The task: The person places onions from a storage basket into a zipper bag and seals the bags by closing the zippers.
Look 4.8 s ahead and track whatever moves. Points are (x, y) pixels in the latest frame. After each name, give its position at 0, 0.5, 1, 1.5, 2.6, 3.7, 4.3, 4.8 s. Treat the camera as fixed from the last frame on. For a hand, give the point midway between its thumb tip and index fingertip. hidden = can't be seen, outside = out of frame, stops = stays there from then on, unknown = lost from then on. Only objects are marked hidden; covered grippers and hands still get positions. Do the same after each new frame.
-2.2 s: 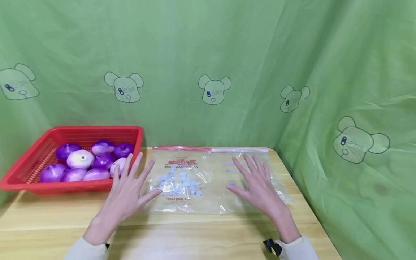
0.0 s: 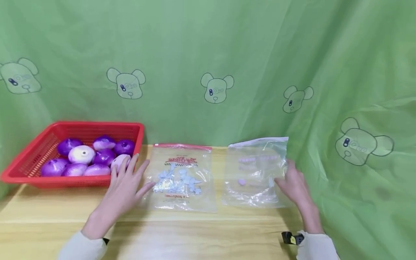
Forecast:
clear zipper bag with pale pink zipper: (257, 173) (256, 165) (243, 153) (217, 156) (195, 188) (211, 191) (203, 182) (200, 179)
left hand: (163, 170) (177, 173) (190, 166) (191, 162) (189, 163) (209, 180) (200, 174) (192, 167)
right hand: (291, 168) (289, 161) (280, 159) (260, 170) (235, 203) (207, 194) (210, 183) (226, 176)

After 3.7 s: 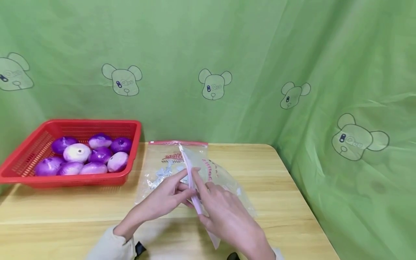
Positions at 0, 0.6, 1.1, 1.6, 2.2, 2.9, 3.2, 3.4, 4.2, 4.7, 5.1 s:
clear zipper bag with pale pink zipper: (211, 188) (203, 179) (200, 176) (204, 178) (203, 181) (199, 184) (200, 185) (200, 186) (193, 182) (194, 182) (199, 184)
left hand: (208, 178) (200, 172) (191, 164) (188, 172) (191, 184) (188, 181) (198, 181) (201, 186) (179, 183) (173, 169) (139, 151)
right hand: (207, 191) (210, 180) (226, 173) (238, 168) (237, 166) (221, 175) (220, 171) (221, 170) (214, 186) (221, 180) (225, 174)

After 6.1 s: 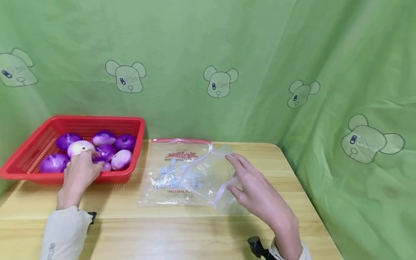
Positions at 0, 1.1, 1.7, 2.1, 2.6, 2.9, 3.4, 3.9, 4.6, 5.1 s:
purple onion: (102, 166) (102, 156) (105, 152) (111, 149) (125, 149) (146, 153) (188, 168) (196, 176) (229, 179) (229, 178)
left hand: (114, 157) (114, 148) (119, 143) (125, 141) (140, 143) (160, 150) (201, 168) (210, 176) (207, 181) (205, 180)

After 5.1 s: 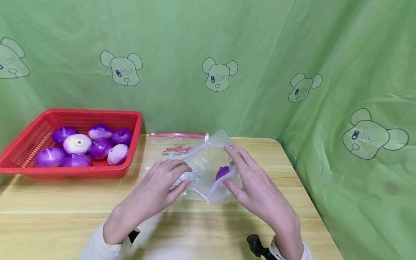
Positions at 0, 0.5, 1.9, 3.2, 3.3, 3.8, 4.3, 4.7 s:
pale purple and white onion: (118, 154) (118, 154) (119, 152) (121, 151) (121, 151) (122, 145) (122, 141) (120, 140)
left hand: (202, 176) (187, 160) (135, 143) (135, 150) (134, 150) (134, 145) (133, 139) (133, 138)

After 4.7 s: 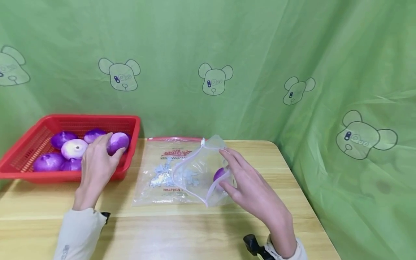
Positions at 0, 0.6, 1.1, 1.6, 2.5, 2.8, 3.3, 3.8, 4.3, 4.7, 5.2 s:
purple onion: (222, 177) (222, 176) (222, 177) (221, 177) (220, 178) (219, 177) (222, 182) (222, 182) (222, 182) (223, 183) (227, 185)
pale purple and white onion: (118, 143) (119, 143) (129, 143) (146, 148) (187, 175) (191, 178) (219, 160) (220, 160) (219, 161) (220, 160) (227, 161)
left hand: (131, 141) (132, 141) (142, 141) (161, 147) (203, 176) (202, 177) (201, 178) (194, 171) (176, 157) (171, 154) (153, 146)

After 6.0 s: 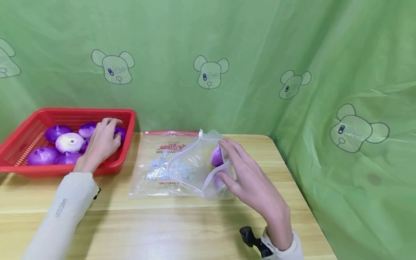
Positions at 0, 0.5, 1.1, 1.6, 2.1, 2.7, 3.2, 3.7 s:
dark purple onion: (120, 134) (120, 135) (118, 141) (117, 134) (113, 137) (128, 141) (134, 148) (151, 159)
left hand: (132, 128) (131, 135) (131, 139) (132, 135) (127, 133) (145, 139) (155, 149) (176, 161)

